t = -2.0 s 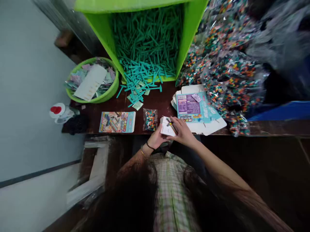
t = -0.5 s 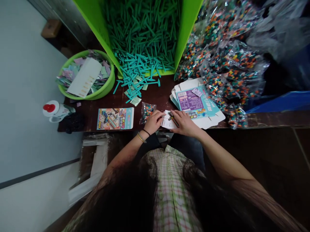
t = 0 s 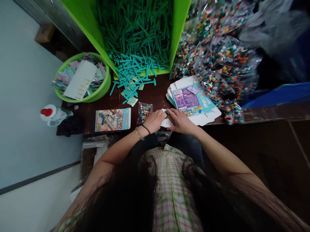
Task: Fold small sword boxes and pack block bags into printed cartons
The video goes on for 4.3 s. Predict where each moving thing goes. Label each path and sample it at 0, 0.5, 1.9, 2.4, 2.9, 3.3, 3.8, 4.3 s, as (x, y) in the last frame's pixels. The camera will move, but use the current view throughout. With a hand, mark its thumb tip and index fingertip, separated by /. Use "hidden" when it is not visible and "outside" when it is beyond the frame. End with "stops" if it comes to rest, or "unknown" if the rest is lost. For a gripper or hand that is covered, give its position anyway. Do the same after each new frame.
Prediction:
thin stack of white sword cards: (167, 119) (167, 118) (200, 105) (156, 140) (158, 140) (157, 141) (155, 143) (173, 148)
left hand: (162, 118)/(164, 120) (160, 124)/(161, 125) (171, 124)/(168, 113) (172, 130)/(171, 126) (177, 134)/(184, 135) (157, 148)/(166, 141) (152, 145)/(160, 138) (164, 149)/(182, 146)
right hand: (167, 127)/(165, 109) (166, 116)/(166, 109) (196, 101)/(197, 95) (159, 142)/(159, 121) (159, 149)/(156, 126) (160, 117)/(160, 111) (155, 123)/(160, 120) unknown

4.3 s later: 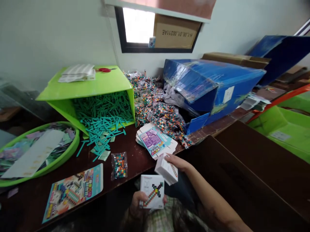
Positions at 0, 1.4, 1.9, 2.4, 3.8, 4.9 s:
thin stack of white sword cards: (152, 191) hidden (143, 188) (141, 185) (143, 187) (145, 185)

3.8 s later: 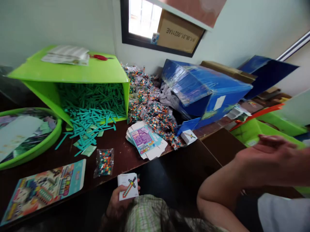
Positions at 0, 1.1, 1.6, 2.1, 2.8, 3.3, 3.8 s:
thin stack of white sword cards: (128, 186) (130, 185) (131, 187) (134, 187) (129, 195) (132, 195) (135, 178)
left hand: (128, 187)/(134, 173) (128, 185)/(138, 176) (128, 182)/(138, 180) (130, 184)/(141, 181) (122, 184)/(130, 177) (129, 184)/(137, 185) (129, 176)/(137, 176)

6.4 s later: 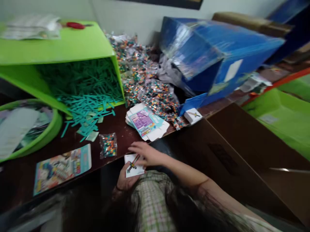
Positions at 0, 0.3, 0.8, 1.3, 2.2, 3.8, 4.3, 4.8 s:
thin stack of white sword cards: (134, 165) (129, 166) (124, 170) (124, 171) (127, 150) (134, 156) (135, 155) (136, 154)
small purple label: hidden (146, 114) (137, 110) (122, 106) stops
right hand: (133, 160)/(128, 146) (144, 117)/(141, 114) (134, 111)/(131, 109) (120, 168)/(120, 168) (127, 150)/(126, 149) (136, 155)/(134, 149) unknown

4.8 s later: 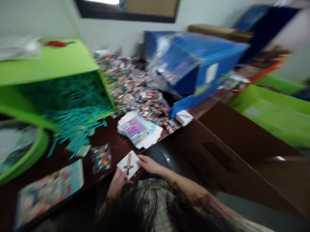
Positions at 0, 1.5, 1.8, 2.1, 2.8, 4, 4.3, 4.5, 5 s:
thin stack of white sword cards: (129, 165) (126, 154) (122, 153) (121, 152) (118, 153) (125, 151) stops
printed toy carton: (49, 192) (52, 192) (39, 198) (45, 201) (35, 199) stops
right hand: (133, 162)/(134, 163) (126, 175)/(124, 167) (127, 163)/(119, 157) (124, 160)/(118, 156) (126, 154)/(122, 155) (146, 120)/(142, 115) (145, 91)/(147, 93) (188, 113)/(194, 96) (144, 160)/(140, 151)

